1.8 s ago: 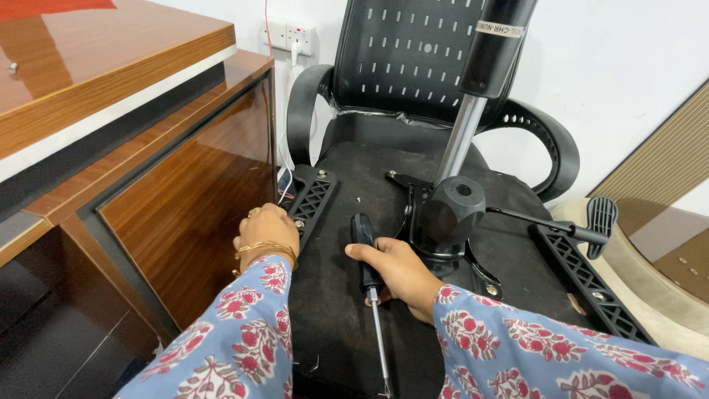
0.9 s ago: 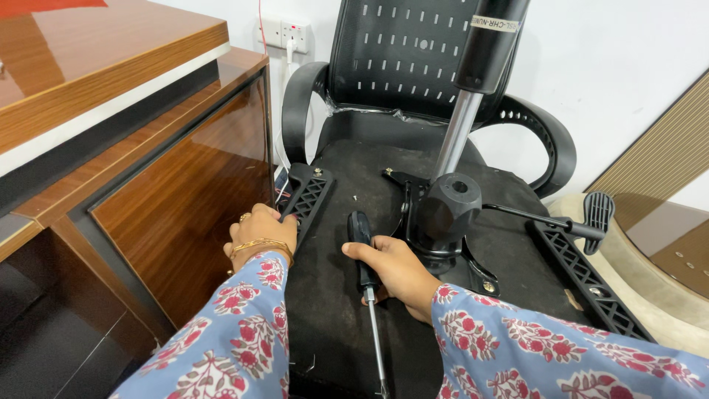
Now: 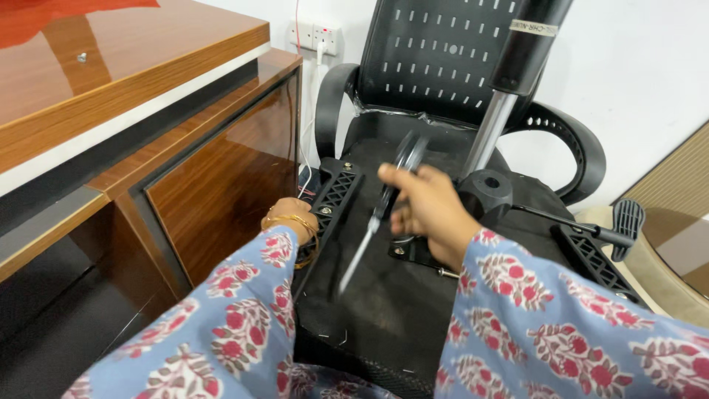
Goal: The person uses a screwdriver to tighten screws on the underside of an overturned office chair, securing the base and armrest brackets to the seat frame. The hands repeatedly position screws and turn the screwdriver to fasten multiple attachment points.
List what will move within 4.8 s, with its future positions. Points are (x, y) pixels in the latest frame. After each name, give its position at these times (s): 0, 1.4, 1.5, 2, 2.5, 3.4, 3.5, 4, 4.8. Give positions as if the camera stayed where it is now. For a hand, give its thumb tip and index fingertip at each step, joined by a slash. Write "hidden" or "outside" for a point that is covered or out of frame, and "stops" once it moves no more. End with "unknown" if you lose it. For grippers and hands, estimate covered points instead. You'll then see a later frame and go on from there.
black-handled screwdriver: (382, 205) (358, 136) (353, 134) (349, 125) (343, 128) (342, 131) (345, 130) (356, 127) (346, 131)
left hand: (322, 216)/(312, 205) (356, 197)/(337, 178) (350, 182)/(335, 182) (355, 168)/(331, 159) (356, 165)/(326, 160) (357, 155)/(329, 144) (357, 159)/(336, 157) (354, 166)/(340, 157) (353, 173)/(332, 158)
right hand: (386, 172)/(398, 184) (344, 144)/(364, 133) (335, 146)/(363, 123) (331, 123)/(359, 107) (333, 123)/(349, 103) (334, 132)/(346, 111) (334, 130)/(347, 108) (338, 129)/(353, 99) (343, 140)/(349, 112)

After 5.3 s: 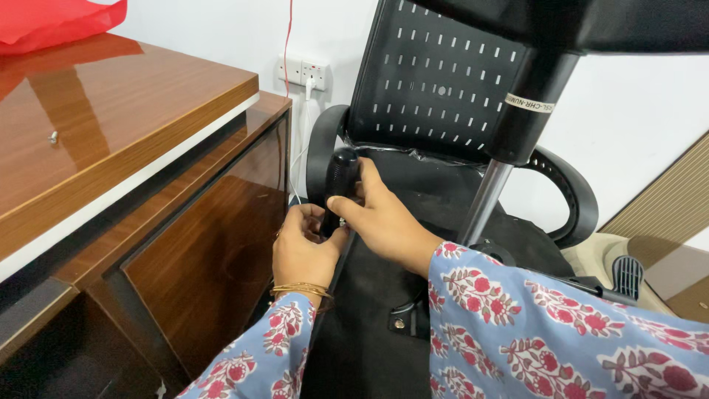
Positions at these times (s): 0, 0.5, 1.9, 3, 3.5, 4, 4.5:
black-handled screwdriver: (339, 191) (345, 193) (346, 197) (352, 199) (358, 198) (372, 203) (420, 219)
left hand: (348, 228)/(323, 217) (354, 229)/(336, 211) (344, 237)/(334, 222) (347, 232)/(341, 224) (353, 234)/(327, 223) (351, 249)/(329, 230) (373, 300)/(343, 262)
right hand: (332, 201)/(341, 165) (336, 201)/(339, 170) (337, 223)/(345, 202) (340, 212)/(338, 191) (344, 206)/(357, 188) (362, 206)/(374, 182) (423, 182)/(430, 184)

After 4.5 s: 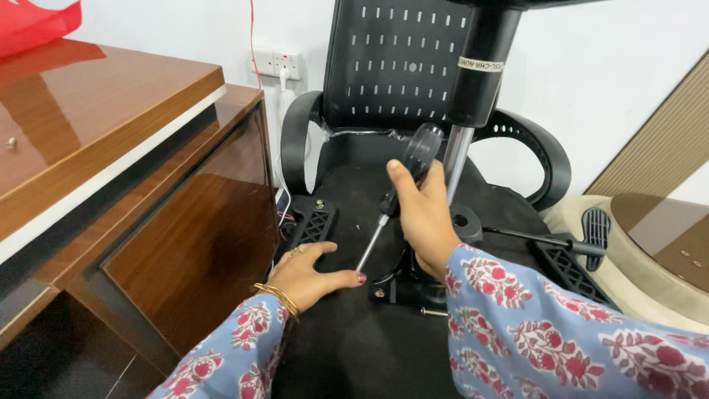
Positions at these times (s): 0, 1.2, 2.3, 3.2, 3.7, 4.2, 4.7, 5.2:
black-handled screwdriver: (394, 197) (383, 305) (439, 315) (539, 335) (521, 320) stops
left hand: (357, 280)/(329, 248) (308, 276)/(297, 261) (360, 285)/(362, 271) (429, 303)/(403, 256) (421, 294)/(397, 251) (374, 228)/(378, 218) (415, 279)/(402, 267) (440, 319)/(435, 302)
right hand: (393, 160)/(402, 162) (355, 282)/(369, 284) (403, 271)/(408, 274) (498, 287)/(499, 288) (498, 268)/(501, 281) (509, 258)/(506, 280) (518, 253)/(506, 270) (516, 255)/(506, 271)

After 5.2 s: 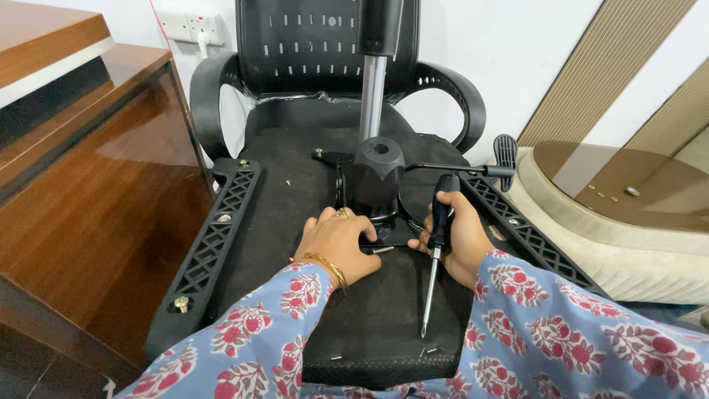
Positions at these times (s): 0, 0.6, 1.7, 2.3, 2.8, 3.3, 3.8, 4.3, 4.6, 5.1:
black-handled screwdriver: (438, 246) (415, 253) (412, 221) stops
long silver bolt: (382, 250) (374, 250) hidden hidden (428, 213) (486, 204) (507, 211) (528, 219) (533, 233) (532, 236)
left hand: (373, 260)/(369, 245) (364, 251)/(366, 248) (395, 241)/(389, 241) (394, 233)/(387, 234) (439, 221)/(433, 219) (504, 203)/(496, 202) (499, 203)/(487, 205) (499, 204)/(478, 201) (490, 203)/(487, 213) (497, 235)/(473, 202)
right hand: (440, 194)/(433, 210) (401, 207)/(406, 221) (509, 238)/(539, 214) (503, 258)/(537, 249) (517, 241)/(546, 226) (498, 222)/(500, 204) (495, 218)/(491, 218) (495, 244)/(534, 227) (498, 243)/(539, 243) (494, 250)/(543, 244)

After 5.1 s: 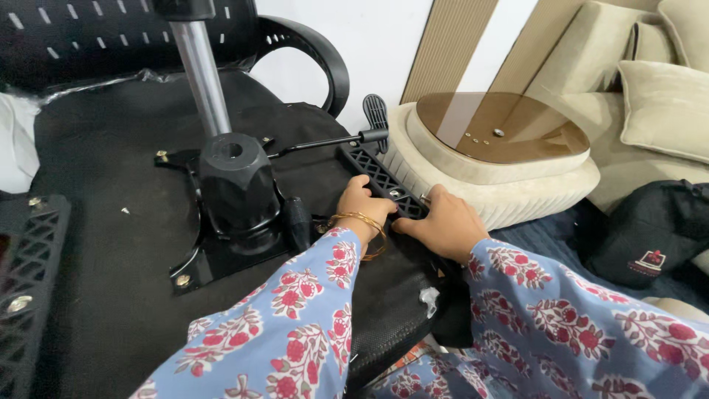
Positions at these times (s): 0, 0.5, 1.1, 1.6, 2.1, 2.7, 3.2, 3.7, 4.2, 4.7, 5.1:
black-handled screwdriver: (298, 226) (298, 226) (298, 226) (298, 226) (298, 226) (298, 226) (298, 226) (298, 226) (298, 226) (326, 291) (385, 264)
long silver bolt: (424, 201) (424, 188) (424, 186) (419, 186) hidden hidden hidden hidden hidden hidden hidden
left hand: (394, 206)/(365, 177) (386, 199)/(369, 182) (370, 185)/(378, 185) (384, 195)/(377, 180) (411, 215)/(394, 189) (415, 217)/(390, 188) (413, 218)/(391, 192) (410, 218)/(387, 190) (336, 198)/(333, 192) (318, 196)/(306, 212) (366, 192)/(345, 205)
right hand: (395, 225)/(435, 206) (407, 196)/(420, 197) (402, 211)/(421, 201) (397, 214)/(423, 190) (419, 162)/(407, 172) (403, 181)/(400, 187) (401, 192)/(408, 191) (427, 185)/(412, 181) (358, 194)/(354, 199) (318, 215)/(324, 216) (358, 216)/(375, 196)

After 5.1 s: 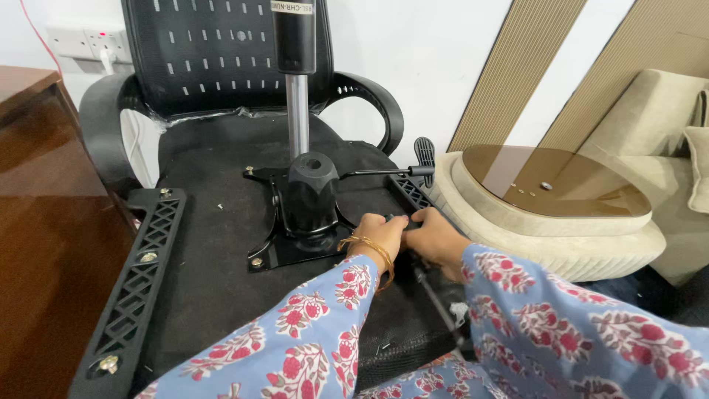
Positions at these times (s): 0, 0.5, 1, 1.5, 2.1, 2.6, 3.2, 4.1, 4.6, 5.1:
black-handled screwdriver: (420, 273) (461, 213) (489, 188) (488, 163) (461, 160) (450, 160) (442, 154) (458, 154) stops
left hand: (408, 214)/(387, 226) (433, 176)/(440, 186) (466, 190)/(452, 164) (447, 252)/(421, 223) (448, 250)/(422, 220) stops
right hand: (397, 236)/(415, 221) (439, 173)/(431, 177) (467, 171)/(479, 151) (482, 145)/(526, 123) (448, 148)/(469, 135) (445, 159)/(462, 150) (444, 150)/(440, 148) (457, 151)/(454, 157) (471, 143)/(475, 129) (461, 140)/(472, 132)

